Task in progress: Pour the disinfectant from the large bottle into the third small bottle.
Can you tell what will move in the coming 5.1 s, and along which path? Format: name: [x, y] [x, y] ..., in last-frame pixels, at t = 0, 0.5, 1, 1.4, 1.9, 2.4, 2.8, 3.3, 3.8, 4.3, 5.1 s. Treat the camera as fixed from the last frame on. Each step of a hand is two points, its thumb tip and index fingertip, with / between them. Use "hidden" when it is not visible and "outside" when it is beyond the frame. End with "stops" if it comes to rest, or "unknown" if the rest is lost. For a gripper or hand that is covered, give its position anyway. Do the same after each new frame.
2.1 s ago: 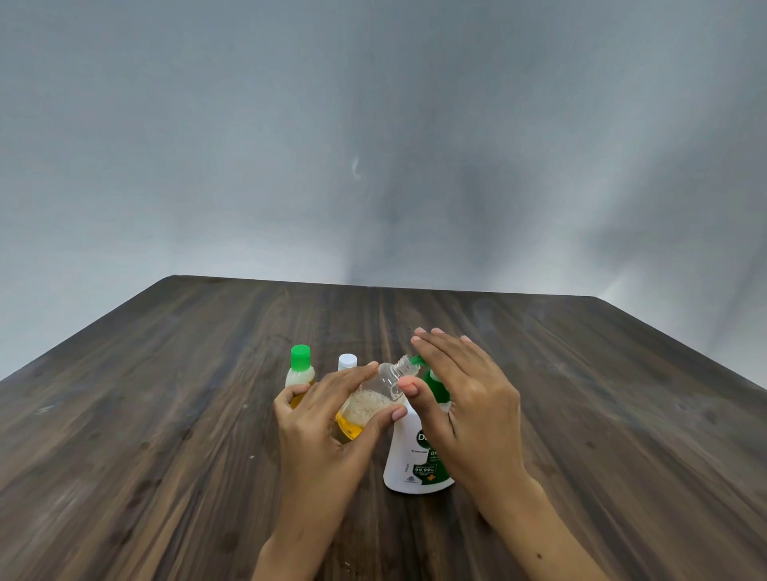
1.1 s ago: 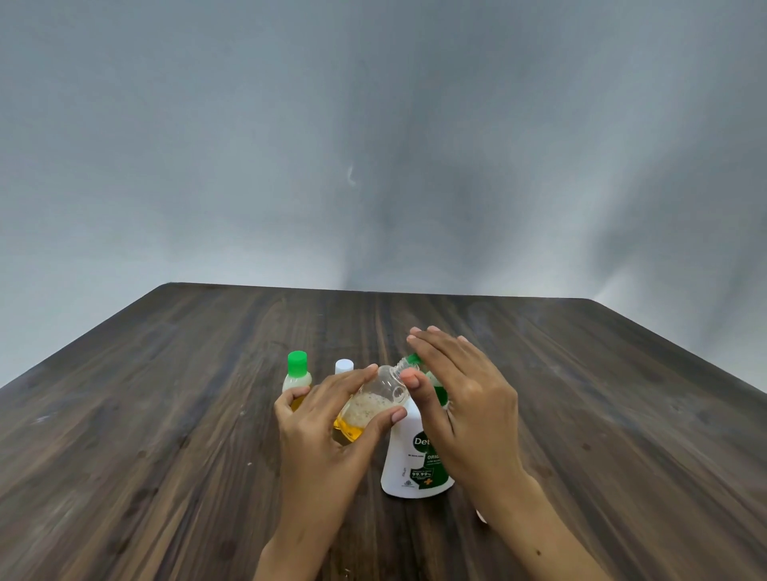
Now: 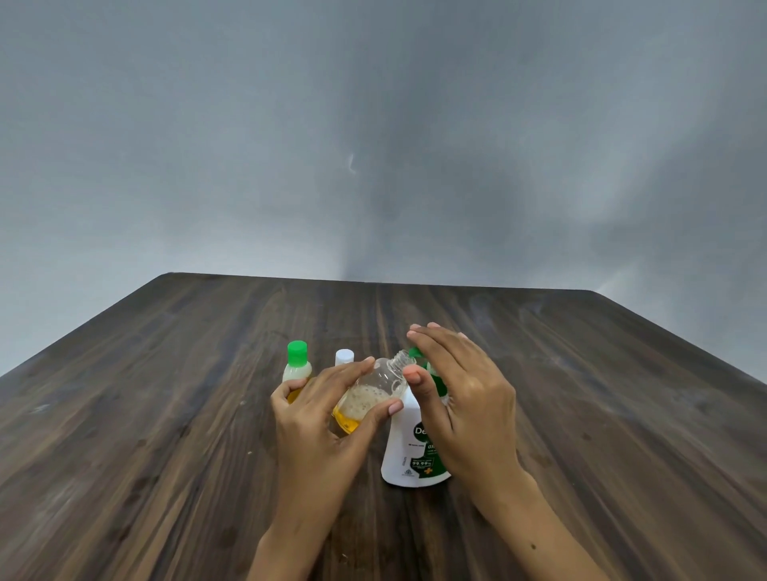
right hand: [414, 355]/[414, 330] [417, 348]/[415, 327] [414, 356]/[414, 334] [413, 354]/[411, 333] [412, 360]/[411, 338] [418, 353]/[412, 332] [418, 354]/[412, 329] [415, 356]/[413, 331] [413, 361]/[412, 339] [414, 354]/[410, 332] [413, 377]/[409, 315]

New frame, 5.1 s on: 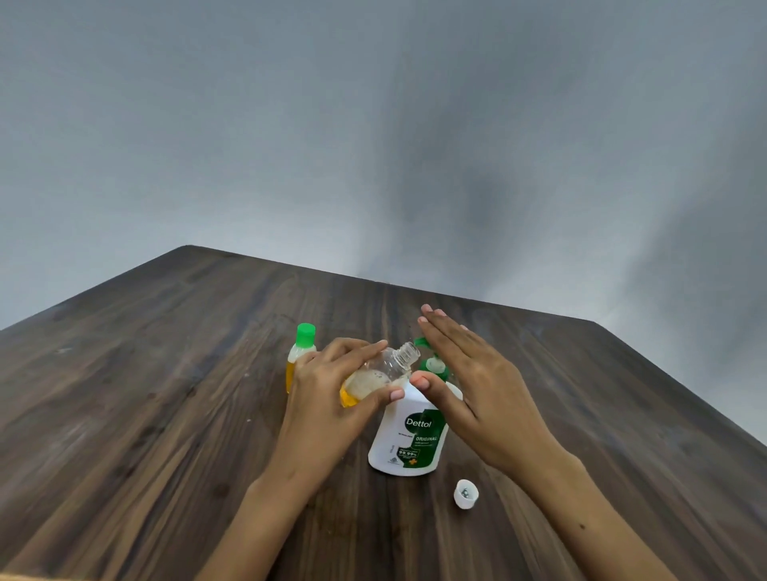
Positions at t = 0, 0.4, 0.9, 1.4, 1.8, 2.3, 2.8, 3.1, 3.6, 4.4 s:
right hand: [412, 365]/[415, 312] [408, 357]/[415, 322] [404, 355]/[413, 328] [414, 350]/[415, 324] [414, 349]/[416, 326] [413, 348]/[418, 317] [415, 351]/[416, 327] [419, 344]/[416, 322] [419, 350]/[414, 330] [414, 351]/[412, 330]

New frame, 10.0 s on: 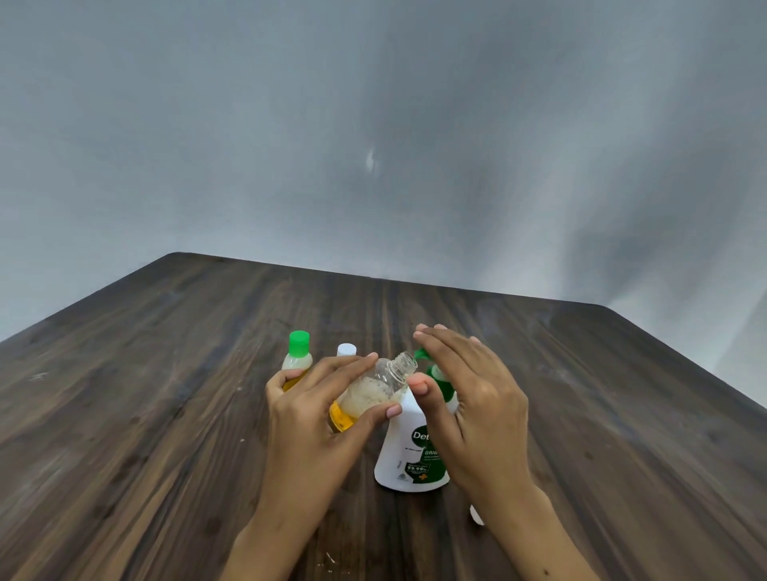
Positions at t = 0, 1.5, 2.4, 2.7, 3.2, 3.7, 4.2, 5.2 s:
left hand: [401, 402]/[383, 352] [403, 402]/[385, 352] [399, 403]/[380, 352] [398, 401]/[378, 352] [402, 402]/[384, 351] [401, 400]/[383, 344] [403, 403]/[385, 352] [417, 402]/[396, 352]
right hand: [417, 362]/[417, 333] [424, 358]/[418, 331] [421, 361]/[414, 340] [423, 359]/[416, 332] [421, 362]/[414, 337] [421, 363]/[417, 331] [419, 366]/[414, 341] [440, 361]/[425, 334]

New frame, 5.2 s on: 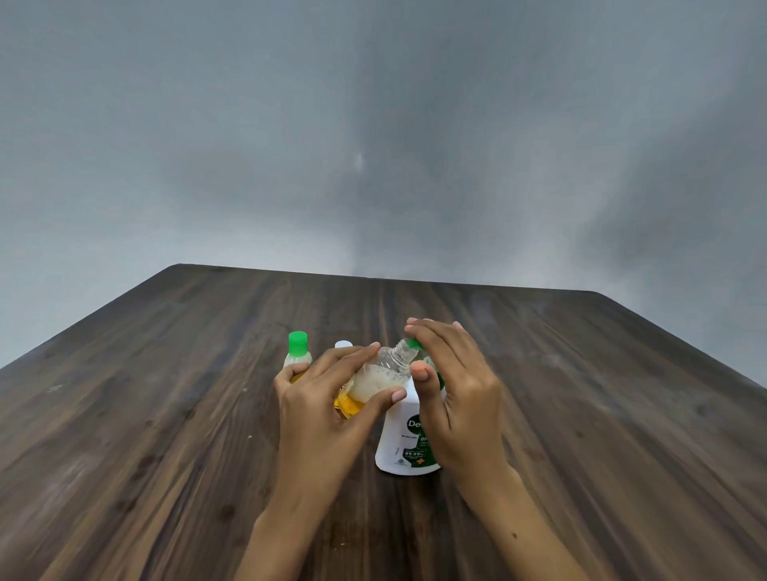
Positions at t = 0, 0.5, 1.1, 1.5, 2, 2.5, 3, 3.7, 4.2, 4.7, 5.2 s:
left hand: [404, 387]/[384, 344] [400, 389]/[380, 347] [394, 389]/[372, 346] [389, 388]/[371, 348] stops

